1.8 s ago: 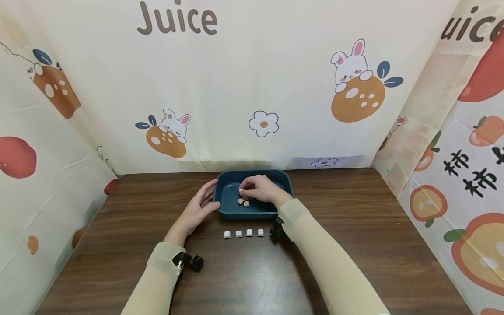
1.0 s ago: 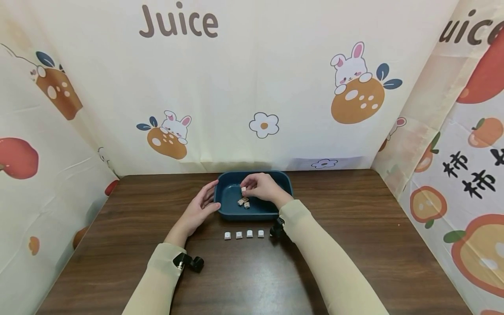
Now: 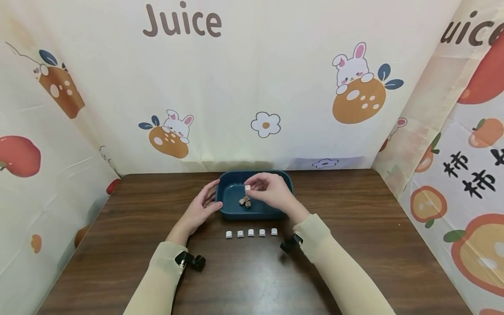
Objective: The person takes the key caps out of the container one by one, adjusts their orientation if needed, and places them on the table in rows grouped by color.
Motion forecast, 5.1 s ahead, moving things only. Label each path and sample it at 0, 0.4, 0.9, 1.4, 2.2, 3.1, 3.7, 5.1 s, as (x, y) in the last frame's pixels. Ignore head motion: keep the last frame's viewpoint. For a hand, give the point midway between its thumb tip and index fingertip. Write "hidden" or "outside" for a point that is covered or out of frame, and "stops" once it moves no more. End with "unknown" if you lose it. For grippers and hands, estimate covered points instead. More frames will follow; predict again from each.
peach key cap: (247, 188) (246, 204) (235, 235) (231, 247) stops
right hand: (245, 190) (242, 208) (232, 239) (229, 251) (226, 253) (226, 252) (226, 252) (243, 218)

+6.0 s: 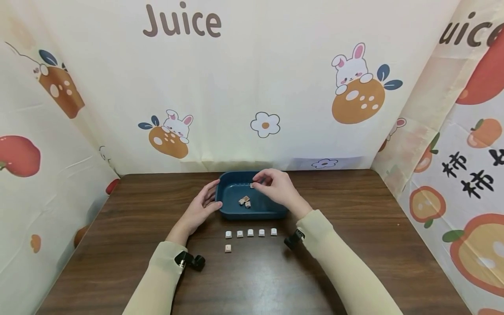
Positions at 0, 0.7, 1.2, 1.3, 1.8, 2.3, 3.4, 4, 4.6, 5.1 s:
right hand: (253, 184) (247, 191) (246, 198) (245, 199) (243, 201) (245, 200) (243, 194) stops

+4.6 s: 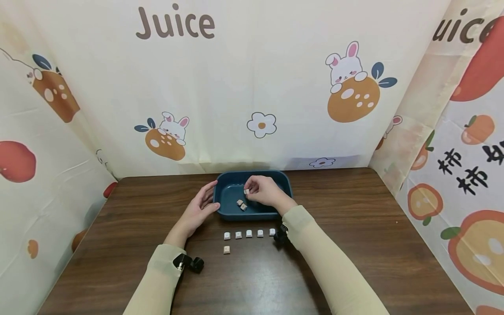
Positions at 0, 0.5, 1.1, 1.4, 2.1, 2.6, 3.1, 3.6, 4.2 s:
peach key cap: (247, 192) (247, 191) (246, 192) (246, 190) (247, 181) (250, 189) (253, 205) (248, 227) (244, 240)
right hand: (246, 194) (245, 193) (244, 194) (244, 192) (245, 184) (249, 191) (251, 208) (246, 231) (242, 243)

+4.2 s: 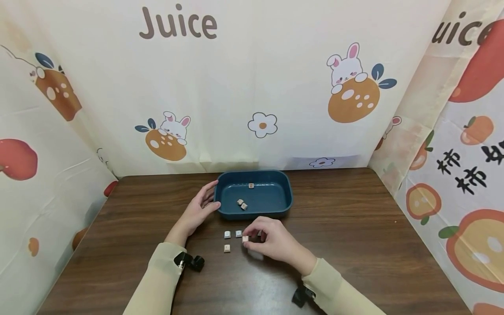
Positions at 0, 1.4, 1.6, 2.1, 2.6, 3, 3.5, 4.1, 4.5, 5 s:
peach key cap: (245, 239) (240, 247) stops
right hand: (243, 242) (238, 250) (238, 250) (237, 250) (238, 250) (238, 250) (238, 250) (239, 245) (247, 233) (251, 215)

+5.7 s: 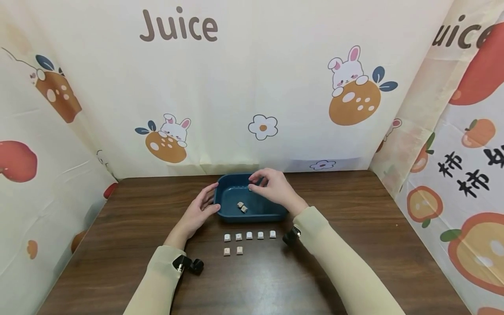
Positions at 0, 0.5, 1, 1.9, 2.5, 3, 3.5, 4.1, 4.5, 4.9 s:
peach key cap: (240, 205) (240, 205) (240, 205) (241, 204) (243, 201) (243, 201) (242, 195) (247, 190) (255, 197) (257, 207)
right hand: (249, 185) (240, 199) (239, 203) (240, 206) (241, 204) (241, 204) (240, 197) (245, 193) (254, 200) (256, 210)

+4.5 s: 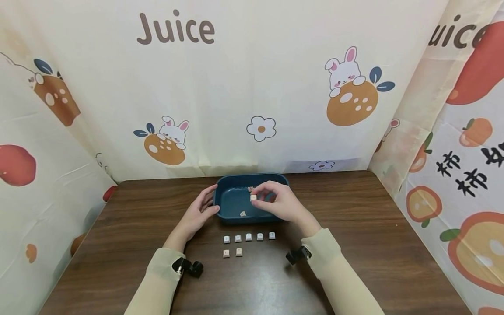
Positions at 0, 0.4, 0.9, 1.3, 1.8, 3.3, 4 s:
peach key cap: (254, 198) (255, 208) (254, 223) (257, 227) (251, 243) (250, 251) (250, 251)
right hand: (252, 201) (254, 211) (253, 226) (255, 232) (250, 247) (248, 255) (249, 254)

